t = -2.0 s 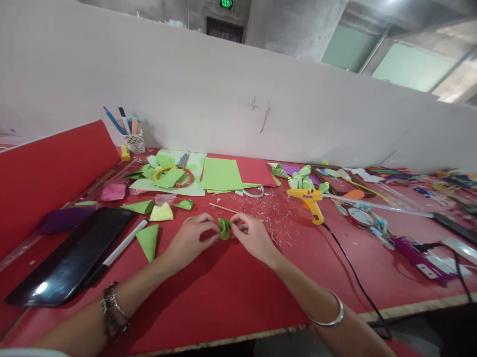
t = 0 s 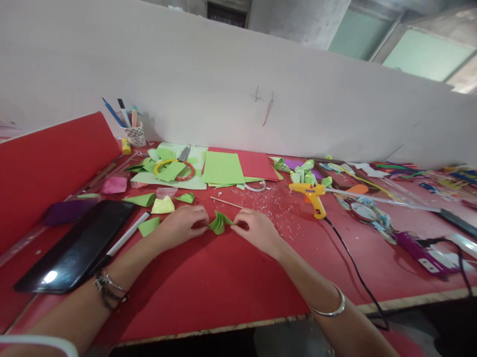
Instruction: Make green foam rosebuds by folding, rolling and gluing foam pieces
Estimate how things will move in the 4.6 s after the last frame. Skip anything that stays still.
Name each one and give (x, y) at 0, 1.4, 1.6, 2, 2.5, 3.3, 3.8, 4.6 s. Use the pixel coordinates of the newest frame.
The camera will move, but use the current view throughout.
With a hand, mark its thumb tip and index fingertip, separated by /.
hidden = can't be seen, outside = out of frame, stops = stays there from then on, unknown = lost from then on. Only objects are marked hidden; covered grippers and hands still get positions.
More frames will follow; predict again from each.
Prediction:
small folded green foam petal: (186, 198) (186, 198) (186, 198) (191, 200) (224, 228) (233, 220) (225, 227) (224, 224)
left hand: (207, 226)/(204, 229) (184, 202)/(185, 203) unknown
right hand: (233, 226)/(237, 230) (231, 225)/(230, 224) (231, 224)/(229, 223) (231, 223)/(229, 223) (231, 217)/(231, 223) (230, 219)/(232, 215) (225, 234)/(233, 228) (220, 235)/(230, 227)

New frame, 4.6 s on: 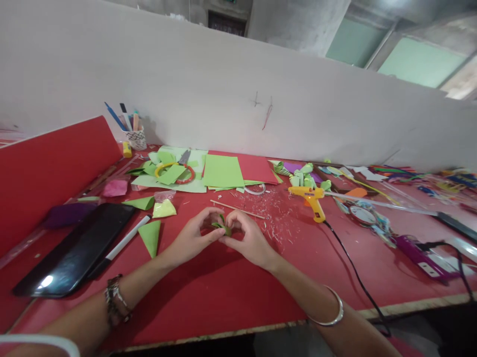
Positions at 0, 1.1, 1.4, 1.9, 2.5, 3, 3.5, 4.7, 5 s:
left hand: (224, 228)/(225, 215) (222, 229)/(224, 233) (224, 233)/(215, 238) (220, 238)/(221, 245) (223, 238)/(216, 245) (222, 231)/(220, 233) (220, 231)/(218, 236) (216, 231)/(217, 233) (218, 232)/(218, 226)
right hand: (220, 238)/(230, 230) (228, 228)/(232, 226) (227, 228)/(231, 225) (228, 226)/(224, 224) (224, 232)/(218, 227) (223, 233)/(218, 223) (227, 229)/(217, 222) (230, 227)/(224, 228) (230, 234)/(234, 238)

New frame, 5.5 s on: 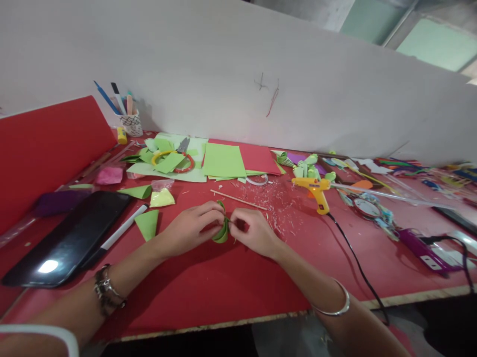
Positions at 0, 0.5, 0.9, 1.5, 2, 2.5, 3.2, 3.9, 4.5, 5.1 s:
nested green foam petals: (221, 229) (223, 222) (224, 218) (222, 220) (225, 214) (224, 216) (219, 211) (218, 208) (219, 213) (210, 215)
small folded green foam petal: hidden hidden hidden (234, 233) (229, 224) (229, 218) (233, 214) (235, 213) (231, 214) (236, 214)
left hand: (218, 225)/(221, 227) (217, 223)/(221, 219) (223, 228)/(223, 232) (226, 233)/(214, 237) (221, 223)/(221, 227) (219, 227)/(221, 230) (212, 211)/(218, 201) (211, 212)/(220, 193) (221, 220)/(224, 210) (217, 220)/(219, 212)
right hand: (232, 226)/(235, 232) (232, 222)/(236, 229) (232, 220)/(237, 230) (234, 225)/(230, 227) (231, 217)/(231, 223) (236, 220)/(238, 225) (241, 214)/(242, 218) (242, 209)/(240, 211) (233, 220)/(226, 207) (238, 217)/(231, 205)

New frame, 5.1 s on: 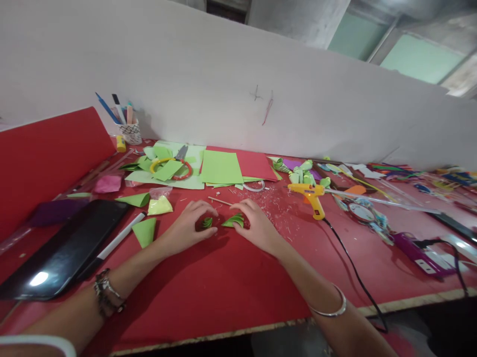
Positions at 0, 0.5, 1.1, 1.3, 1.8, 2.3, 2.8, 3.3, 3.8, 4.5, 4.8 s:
nested green foam petals: (208, 222) (208, 218) (214, 227) (217, 228) (222, 231) (219, 234) stops
small folded green foam petal: (234, 221) (235, 221) (229, 222) (226, 226) (227, 231) (227, 231) hidden hidden hidden hidden hidden
left hand: (215, 228)/(217, 219) (211, 223)/(214, 220) (213, 227)/(217, 224) (214, 229)/(216, 224) (219, 237)/(221, 230) (217, 235)/(221, 230) (216, 233)/(222, 227) (216, 234)/(219, 235) stops
right hand: (236, 224)/(229, 212) (242, 221)/(234, 217) (235, 221)/(236, 224) (232, 227)/(235, 231) (230, 236)/(231, 240) (227, 235)/(224, 217) (229, 236)/(225, 234) (232, 237)/(226, 234) stops

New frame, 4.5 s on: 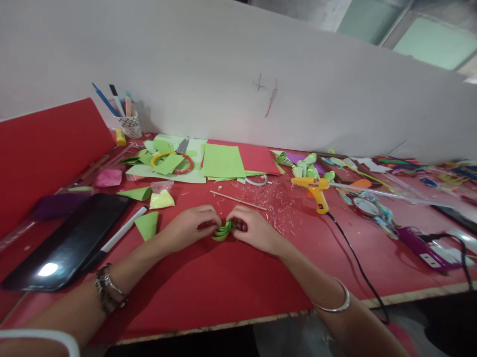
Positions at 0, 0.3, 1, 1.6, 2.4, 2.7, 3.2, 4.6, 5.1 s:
nested green foam petals: (222, 232) (223, 232) (221, 230) (221, 228) (215, 232) (213, 230) (208, 222) hidden (209, 210)
small folded green foam petal: hidden hidden (259, 198) (263, 198) (246, 187) (240, 188) stops
yellow hot glue gun: (314, 189) (314, 189) (314, 189) (314, 189) (314, 189) (314, 189) (314, 189) hidden (319, 178)
left hand: (216, 226)/(220, 229) (216, 226)/(219, 230) (213, 224)/(217, 228) (213, 224)/(216, 227) (209, 226)/(212, 230) (206, 227)/(209, 230) (219, 226)/(209, 218) (210, 220)/(214, 218) (203, 215)/(210, 216)
right hand: (235, 231)/(227, 228) (235, 230)/(229, 228) (260, 197)/(258, 194) (264, 195)/(260, 188) (253, 187)/(246, 179) (247, 189)/(242, 177) (321, 203)/(330, 207) unknown

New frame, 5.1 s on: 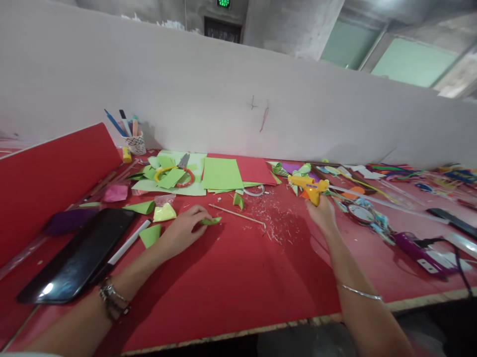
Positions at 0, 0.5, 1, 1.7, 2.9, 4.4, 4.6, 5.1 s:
nested green foam petals: (210, 221) (211, 222) (214, 223) (216, 226) (219, 227) (219, 224) stops
yellow hot glue gun: (312, 187) (308, 187) (280, 195) (248, 217) (250, 217) (251, 212) stops
left hand: (204, 226)/(211, 227) (208, 226)/(211, 211) (208, 220)/(212, 212) (216, 220)/(221, 216) (216, 222)/(222, 219) (218, 217)/(222, 207) (217, 218)/(221, 206) (220, 220)/(224, 211)
right hand: (307, 200)/(310, 196) (304, 199)/(306, 196) (272, 208)/(284, 206) (252, 227)/(257, 225) (260, 228)/(262, 227) (252, 226)/(257, 221) stops

